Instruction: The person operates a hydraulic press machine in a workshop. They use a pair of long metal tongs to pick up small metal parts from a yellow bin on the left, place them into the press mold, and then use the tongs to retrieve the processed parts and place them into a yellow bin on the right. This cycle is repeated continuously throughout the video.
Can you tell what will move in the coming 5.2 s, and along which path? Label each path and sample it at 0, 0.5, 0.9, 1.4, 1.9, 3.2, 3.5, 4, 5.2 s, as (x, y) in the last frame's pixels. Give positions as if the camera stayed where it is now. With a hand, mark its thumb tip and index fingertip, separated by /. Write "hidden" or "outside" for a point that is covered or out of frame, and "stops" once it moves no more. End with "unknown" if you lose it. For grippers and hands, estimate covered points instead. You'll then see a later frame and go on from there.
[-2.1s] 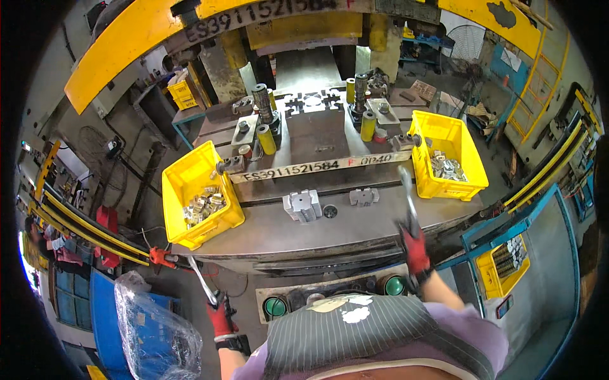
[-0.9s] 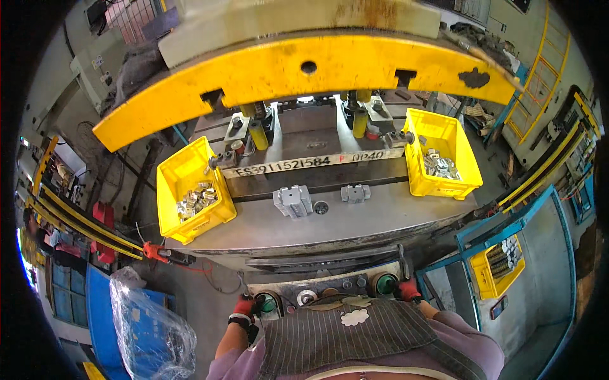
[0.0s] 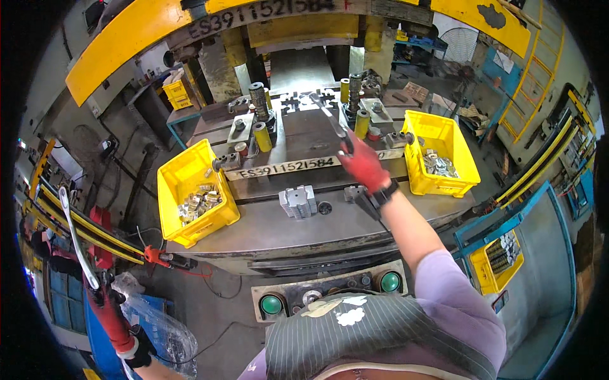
long metal tongs: (80, 249) (220, 194) (301, 114) (268, 119) (183, 212) (246, 228) (247, 232) (219, 260) (245, 287)
long metal tongs: (332, 122) (361, 107) (428, 195) (454, 185) (449, 197) (324, 109) (334, 117) (370, 151) (405, 262)
flat metal blank: hidden hidden hidden hidden hidden (308, 101) (322, 97) (308, 98) hidden
small stamped metal part: (313, 98) (344, 72) (419, 158) hidden hidden hidden hidden hidden hidden
small stamped metal part: hidden hidden (304, 98) (288, 79) (173, 166) hidden hidden hidden hidden
left hand: (107, 284)/(97, 272) (226, 227)/(218, 210) (301, 125)/(301, 122) (262, 156)/(263, 147) (202, 237)/(194, 226) (257, 252)/(252, 241) (254, 259)/(244, 244) (239, 282)/(225, 271) (264, 303)/(257, 300)
right hand: (342, 155)/(349, 131) (360, 141)/(366, 126) (421, 233)/(432, 217) (444, 210)/(454, 203) (439, 217)/(446, 210) (326, 127)/(335, 117) (332, 119)/(325, 124) (369, 189)/(370, 175) (396, 281)/(397, 278)

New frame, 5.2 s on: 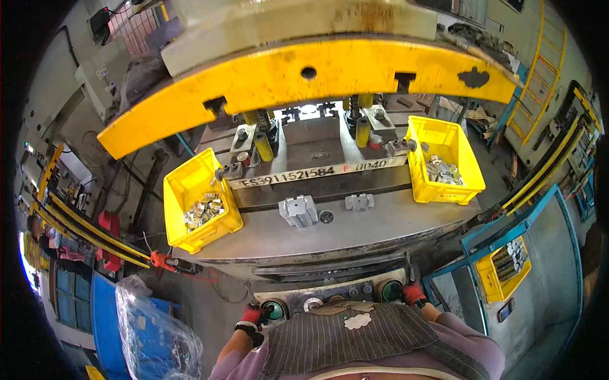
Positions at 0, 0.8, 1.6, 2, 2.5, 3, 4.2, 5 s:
long metal tongs: (249, 293) (182, 286) (284, 136) (295, 110) (222, 208) (194, 238) (234, 239) (206, 278)
long metal tongs: (409, 269) (379, 190) (356, 137) (441, 196) (453, 200) (439, 196) (317, 119) (399, 200)
flat metal blank: hidden hidden hidden hidden hidden (358, 200) (303, 110) (309, 107)
small stamped metal part: hidden (310, 107) (337, 101) (432, 162) hidden hidden hidden hidden
small stamped metal part: hidden (299, 109) (299, 109) (305, 79) (223, 163) hidden hidden hidden
left hand: (268, 308)/(261, 306) (207, 297)/(211, 294) (283, 159)/(282, 147) (293, 132)/(295, 126) (232, 237)/(234, 234) (211, 260)/(208, 256) (249, 268)/(242, 257) (222, 298)/(221, 296)
right hand: (400, 288)/(402, 284) (383, 229)/(394, 208) (366, 174)/(371, 161) (435, 233)/(444, 220) (441, 221)/(447, 217) (430, 224)/(434, 219) (320, 142)/(328, 133) (394, 231)/(398, 222)

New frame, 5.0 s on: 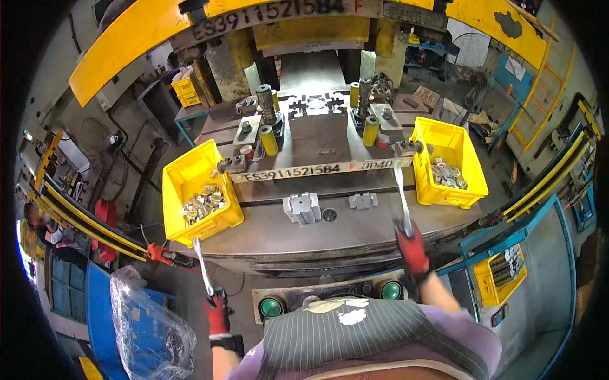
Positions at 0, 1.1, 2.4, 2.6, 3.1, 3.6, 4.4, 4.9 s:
long metal tongs: (205, 273) (249, 287) (252, 205) (293, 141) (297, 106) (212, 200) (236, 217) (239, 226)
long metal tongs: (403, 201) (410, 271) (348, 99) (376, 124) (454, 185) (453, 204) (382, 224) (342, 115)
flat metal blank: (363, 200) (363, 200) (363, 200) (363, 200) (363, 200) (363, 200) (362, 200) (322, 97)
small stamped metal part: hidden hidden (323, 72) (353, 86) hidden hidden hidden hidden
small stamped metal part: hidden hidden (311, 105) (311, 105) (316, 69) (214, 154) hidden hidden
left hand: (220, 294)/(219, 291) (267, 312)/(262, 312) (258, 244)/(252, 227) (289, 168)/(286, 151) (296, 140)/(300, 130) (226, 236)/(222, 226) (243, 248)/(245, 243) (245, 257)/(240, 244)
right hand: (397, 233)/(401, 223) (399, 291)/(404, 283) (357, 130)/(363, 120) (382, 161)/(387, 149) (446, 223)/(452, 216) (443, 224)/(447, 221) (390, 252)/(398, 234) (349, 142)/(356, 129)

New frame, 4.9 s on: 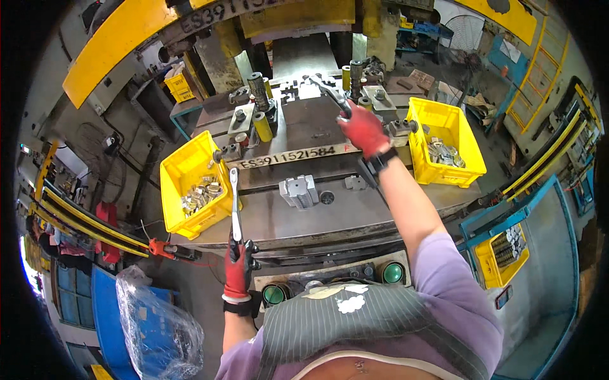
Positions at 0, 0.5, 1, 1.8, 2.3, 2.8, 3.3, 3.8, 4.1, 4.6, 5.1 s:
long metal tongs: (236, 214) (234, 222) (211, 256) (249, 278) (250, 279) (198, 274) (236, 225) (289, 103) (289, 91) (213, 188) (203, 216)
long metal tongs: (333, 97) (321, 104) (388, 156) (409, 254) (411, 255) (424, 196) (331, 92) (392, 132) (454, 162) (454, 181) (444, 183)
flat metal blank: (312, 81) (303, 89) (305, 87) (305, 87) hidden hidden hidden hidden hidden hidden hidden
small stamped metal part: hidden hidden hidden hidden hidden (311, 87) (310, 88) (370, 93) hidden hidden hidden
small stamped metal part: hidden hidden hidden hidden hidden (299, 89) (299, 89) (299, 87) (299, 58) (211, 140) hidden
left hand: (244, 245)/(238, 232) (245, 250)/(241, 241) (222, 281)/(219, 277) (267, 300)/(261, 298) (265, 292)/(263, 295) (217, 293)/(213, 290) (245, 256)/(240, 245) (290, 120)/(287, 114) (288, 121)/(290, 116) (225, 226)/(223, 216) (214, 244)/(216, 239)
right hand: (342, 123)/(348, 110) (331, 108)/(326, 114) (390, 192)/(390, 180) (399, 274)/(406, 264) (401, 274)/(406, 268) (412, 228)/(421, 217) (346, 111)/(350, 99) (401, 178)/(407, 163) (449, 197)/(457, 188) (443, 206)/(452, 200) (434, 211)/(442, 204)

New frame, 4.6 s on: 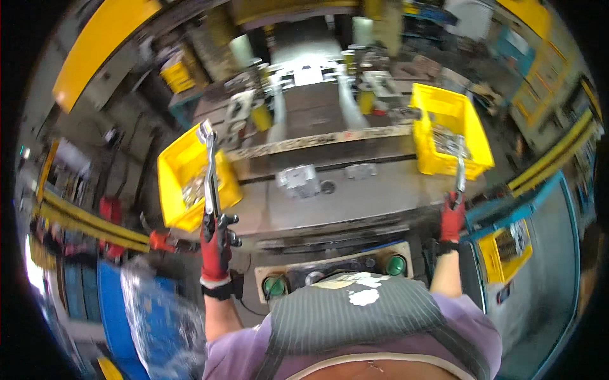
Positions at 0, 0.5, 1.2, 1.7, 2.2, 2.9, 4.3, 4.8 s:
long metal tongs: (210, 180) (203, 208) (237, 207) (235, 215) (244, 209) (246, 212) (253, 274) (253, 276)
long metal tongs: (461, 173) (450, 175) (361, 113) (323, 84) (317, 80) (319, 83) (412, 242) (414, 244)
flat metal blank: (361, 171) (361, 171) (331, 77) (308, 73) (308, 71) (307, 74) (309, 76) hidden
left hand: (223, 219)/(222, 209) (214, 236)/(216, 231) (247, 237)/(239, 224) (244, 245)/(238, 234) (254, 239)/(249, 230) (255, 241)/(250, 231) (270, 285)/(263, 283) (272, 287)/(264, 285)
right hand: (448, 198)/(457, 192) (439, 204)/(447, 196) (366, 155)/(375, 130) (323, 111)/(334, 95) (314, 111)/(328, 89) (320, 105)/(329, 96) (404, 265)/(406, 263) (405, 261)/(406, 259)

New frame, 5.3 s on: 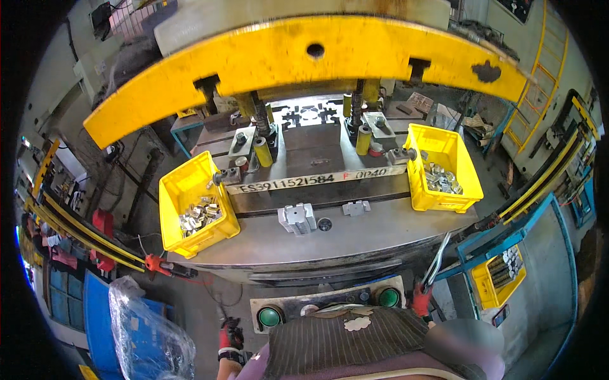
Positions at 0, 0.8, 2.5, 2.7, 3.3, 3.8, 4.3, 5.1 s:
long metal tongs: (222, 309) (250, 203) (200, 233) (237, 227) (244, 235) (244, 241) (199, 272) (246, 299)
long metal tongs: (436, 261) (345, 109) (414, 209) (376, 233) (322, 126) (320, 131) (396, 182) (407, 279)
flat metal blank: (356, 207) (356, 207) (356, 207) (356, 207) (309, 113) stops
small stamped metal part: (315, 114) (323, 78) hidden hidden hidden hidden hidden hidden
left hand: (229, 319)/(230, 316) (254, 239)/(250, 225) (214, 261)/(216, 257) (241, 259)/(237, 248) (250, 268)/(242, 256) (250, 271)/(243, 261) (217, 301)/(210, 294) (266, 317)/(260, 319)
right hand: (413, 284)/(415, 282) (350, 146)/(354, 134) (418, 247)/(425, 236) (381, 256)/(388, 240) (324, 153)/(333, 137) (324, 136)/(320, 137) (386, 215)/(387, 203) (397, 296)/(403, 289)

